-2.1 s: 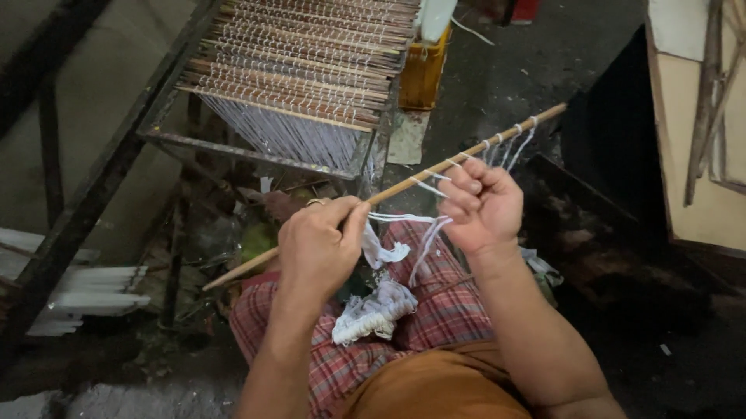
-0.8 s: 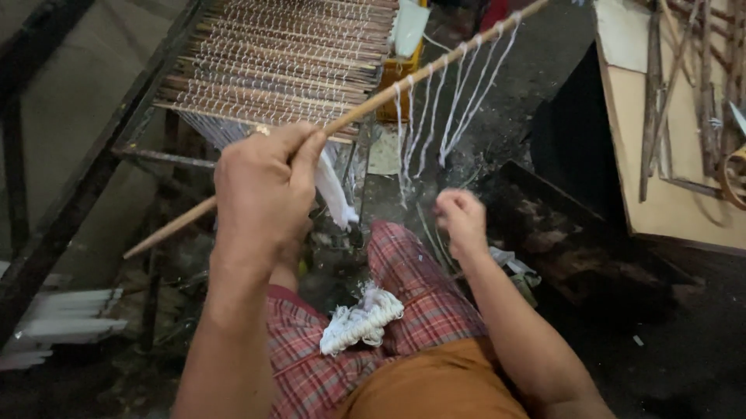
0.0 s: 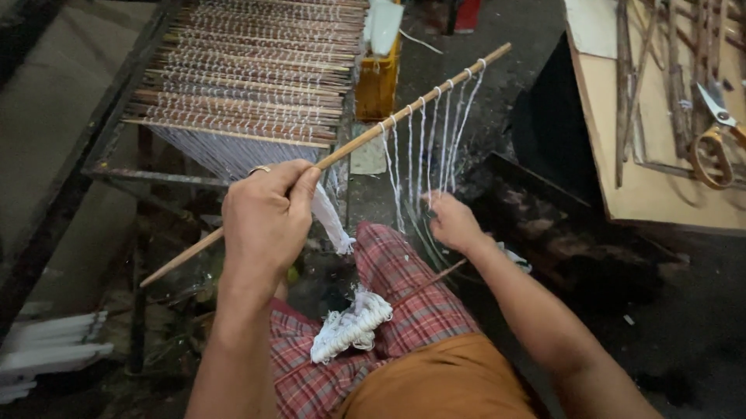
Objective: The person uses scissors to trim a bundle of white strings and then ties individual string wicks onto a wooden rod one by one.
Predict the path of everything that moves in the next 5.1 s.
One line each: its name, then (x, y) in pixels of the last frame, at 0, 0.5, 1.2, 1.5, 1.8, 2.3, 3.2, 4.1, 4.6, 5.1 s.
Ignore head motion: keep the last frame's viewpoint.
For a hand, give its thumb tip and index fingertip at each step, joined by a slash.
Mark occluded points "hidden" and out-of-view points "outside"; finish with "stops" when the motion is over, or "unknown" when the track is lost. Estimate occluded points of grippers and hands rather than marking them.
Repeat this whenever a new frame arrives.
wooden rod with white wicks: (329, 161) (355, 179) (349, 177) (347, 168) (374, 177) (407, 168) (405, 178) (401, 177) (400, 176) (393, 181)
small bunch of white string wicks: (331, 221) (354, 225) (348, 230) (344, 224) (348, 226) (355, 230) (356, 233) (352, 237) (351, 242) (349, 247)
left hand: (314, 172)/(318, 173) (347, 190)/(347, 190) (342, 184)/(345, 189) (337, 176)/(335, 180) (356, 191)/(349, 192) (353, 210)/(326, 235) (350, 214)/(325, 245) (349, 213)/(322, 249) (343, 211)/(323, 247) (341, 219)/(322, 246)
right hand: (430, 218)/(426, 200) (413, 185)/(409, 149) (401, 228)/(408, 228) (409, 244)/(419, 240) (380, 165)/(375, 170) (368, 212)/(365, 208) (375, 212)/(377, 203) (374, 205)/(375, 210) (364, 215)/(365, 211) (381, 203)/(378, 207)

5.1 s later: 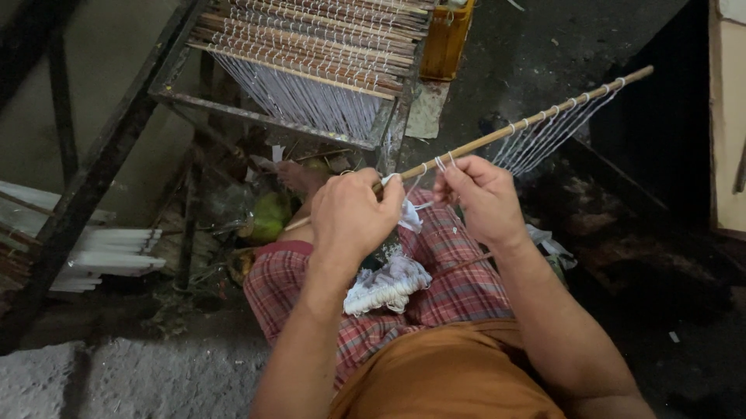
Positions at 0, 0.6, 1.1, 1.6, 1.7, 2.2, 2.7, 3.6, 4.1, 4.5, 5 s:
wooden rod with white wicks: (469, 148) (467, 154) (460, 156) (459, 157) (462, 154) (478, 154) (473, 156) (464, 56) (472, 121) (474, 134) (530, 120)
small bunch of white string wicks: (407, 212) (409, 213) (406, 214) (406, 214) (406, 215) (407, 213) (415, 215) (405, 154) (402, 201) stops
left hand: (405, 180)/(378, 205) (414, 182)/(376, 209) (409, 183)/(374, 207) (408, 183)/(372, 210) (408, 184)/(372, 210) (417, 183)/(377, 214) (408, 180)/(375, 204) (413, 89)/(370, 135) (417, 150)/(394, 153) (420, 162)/(402, 161) (410, 172)/(384, 181)
right hand: (446, 170)/(443, 174) (441, 173)/(436, 179) (456, 163)/(449, 178) (450, 166)/(438, 177) (456, 164)/(444, 174) (480, 173)/(469, 184) (514, 161)/(509, 165) (468, 179)/(470, 184) (465, 154)/(478, 112) (478, 157)/(496, 111) (461, 139)/(454, 157)

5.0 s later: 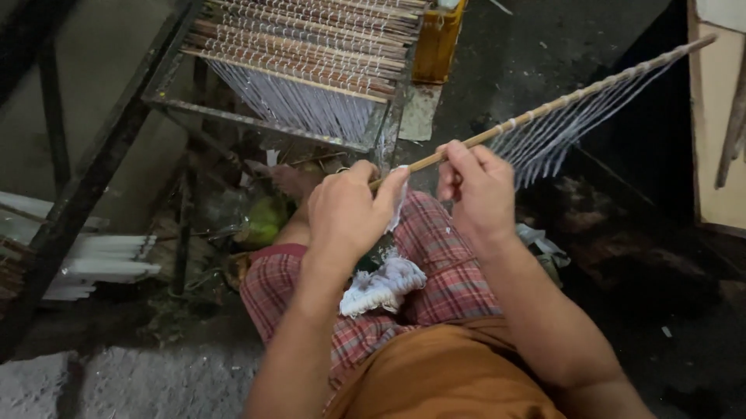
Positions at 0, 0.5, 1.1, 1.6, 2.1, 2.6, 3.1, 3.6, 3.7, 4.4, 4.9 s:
wooden rod with white wicks: (519, 120) (519, 116) (519, 119) (510, 123) (511, 129) (503, 129) (499, 130) (501, 134) (508, 134) (532, 132) (526, 33)
small bunch of white string wicks: (399, 205) (401, 198) (403, 204) (407, 204) (401, 205) (404, 197) (402, 203) (405, 202) (404, 204) (417, 208) (400, 160)
left hand: (403, 173)/(378, 183) (396, 174)/(373, 200) (408, 177)/(375, 208) (406, 179)/(375, 213) (401, 185)/(379, 213) (404, 181)/(376, 210) (389, 187)/(371, 206) (398, 184)/(371, 203) (405, 185)/(375, 203) (409, 182)/(382, 196) (408, 110)/(368, 139)
right hand: (452, 140)/(446, 157) (423, 180)/(420, 176) (416, 187)/(416, 188) (447, 160)/(439, 168) (407, 196)/(406, 193) (419, 183)/(419, 187) (447, 166)/(441, 173) (461, 158)/(454, 168) (450, 168)/(449, 167) (509, 164)/(505, 166) (484, 178)/(483, 190)

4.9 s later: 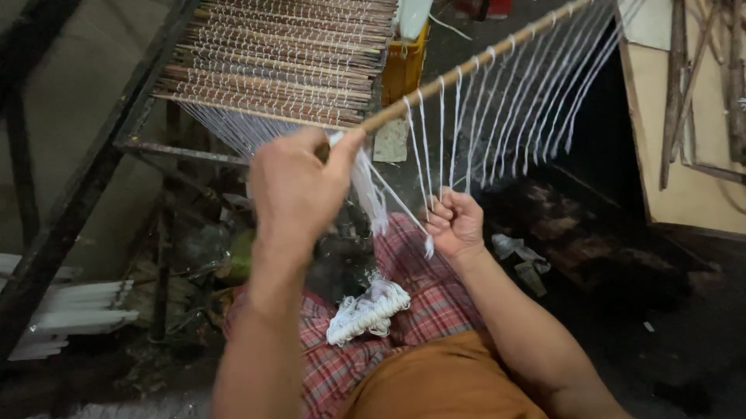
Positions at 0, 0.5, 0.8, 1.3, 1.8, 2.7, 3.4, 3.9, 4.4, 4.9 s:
wooden rod with white wicks: (466, 68) (451, 55) (465, 91) (468, 106) (471, 68) (463, 109) (476, 113) (469, 93) (457, 84) (480, 105)
small bunch of white string wicks: (367, 186) (355, 172) (369, 203) (366, 207) (362, 193) (372, 221) (372, 229) (360, 219) (352, 208) (365, 223)
left hand: (369, 140)/(336, 168) (363, 123)/(331, 162) (373, 159)/(346, 189) (371, 169)/(351, 195) (360, 143)/(333, 155) (355, 209)/(367, 182) (354, 215)/(369, 194) (332, 203)/(346, 181) (327, 186)/(341, 165) (347, 202)/(362, 183)
right hand: (453, 195)/(453, 206) (434, 198)/(433, 201) (429, 164)/(434, 131) (474, 145)/(482, 117) (440, 224)/(442, 224) (398, 168)/(386, 170) (415, 182)/(412, 183) (408, 220)/(400, 217) (407, 211)/(420, 206) (370, 205)/(369, 213)

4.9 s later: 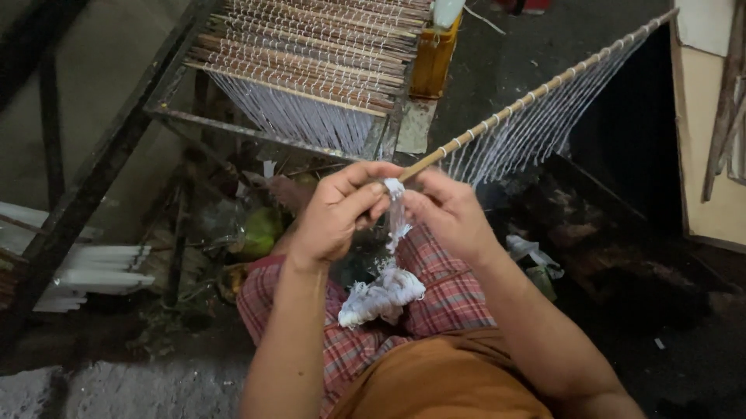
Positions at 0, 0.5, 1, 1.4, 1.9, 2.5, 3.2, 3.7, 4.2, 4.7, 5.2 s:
wooden rod with white wicks: (530, 98) (529, 109) (528, 111) (528, 108) (522, 112) (522, 112) (515, 114) (518, 107) (518, 120) (519, 129) (513, 111)
left hand: (381, 187)/(397, 169) (384, 191)/(399, 176) (386, 193)/(396, 176) (384, 196)/(399, 180) (383, 196)/(396, 181) (382, 199)/(399, 184) (379, 199)/(393, 184) (382, 207)/(401, 184) (382, 206)/(396, 186) (381, 205)/(400, 189) (367, 195)/(385, 175)
right hand: (402, 192)/(400, 200) (414, 193)/(411, 189) (426, 184)/(419, 188) (415, 194)/(415, 194) (414, 189)/(412, 199) (411, 198)/(409, 196) (429, 182)/(425, 187) (431, 182)/(428, 191) (440, 182)/(438, 199) (431, 213)/(412, 200) (425, 221)/(422, 214)

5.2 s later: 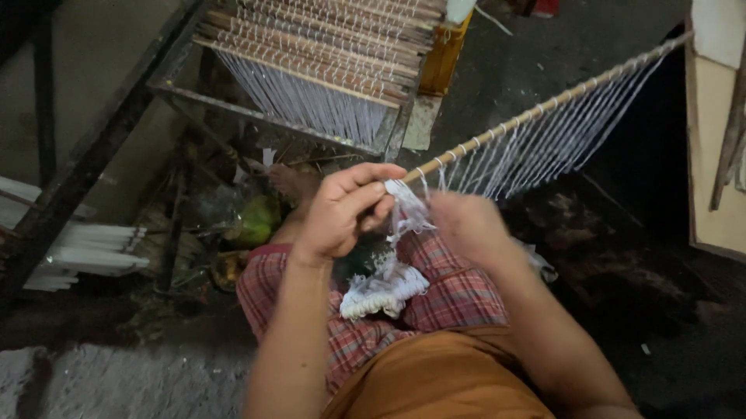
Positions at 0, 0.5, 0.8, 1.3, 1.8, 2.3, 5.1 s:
wooden rod with white wicks: (536, 111) (483, 11) (456, 34) (402, 114) (400, 125) (387, 138) hidden
small bunch of white string wicks: (406, 208) (336, 168) (296, 191) (275, 222) (279, 224) (272, 218) (263, 250)
left hand: (381, 188)/(401, 168) (290, 128)/(313, 93) (240, 157)/(267, 122) (214, 189)/(243, 173) (216, 195)/(244, 179) (217, 191)/(246, 180) (312, 248)/(309, 258)
right hand: (434, 217)/(431, 210) (411, 257)/(409, 255) (519, 120)/(524, 118) (615, 27)/outside (612, 59)/(602, 14) (580, 77)/(570, 35) unknown

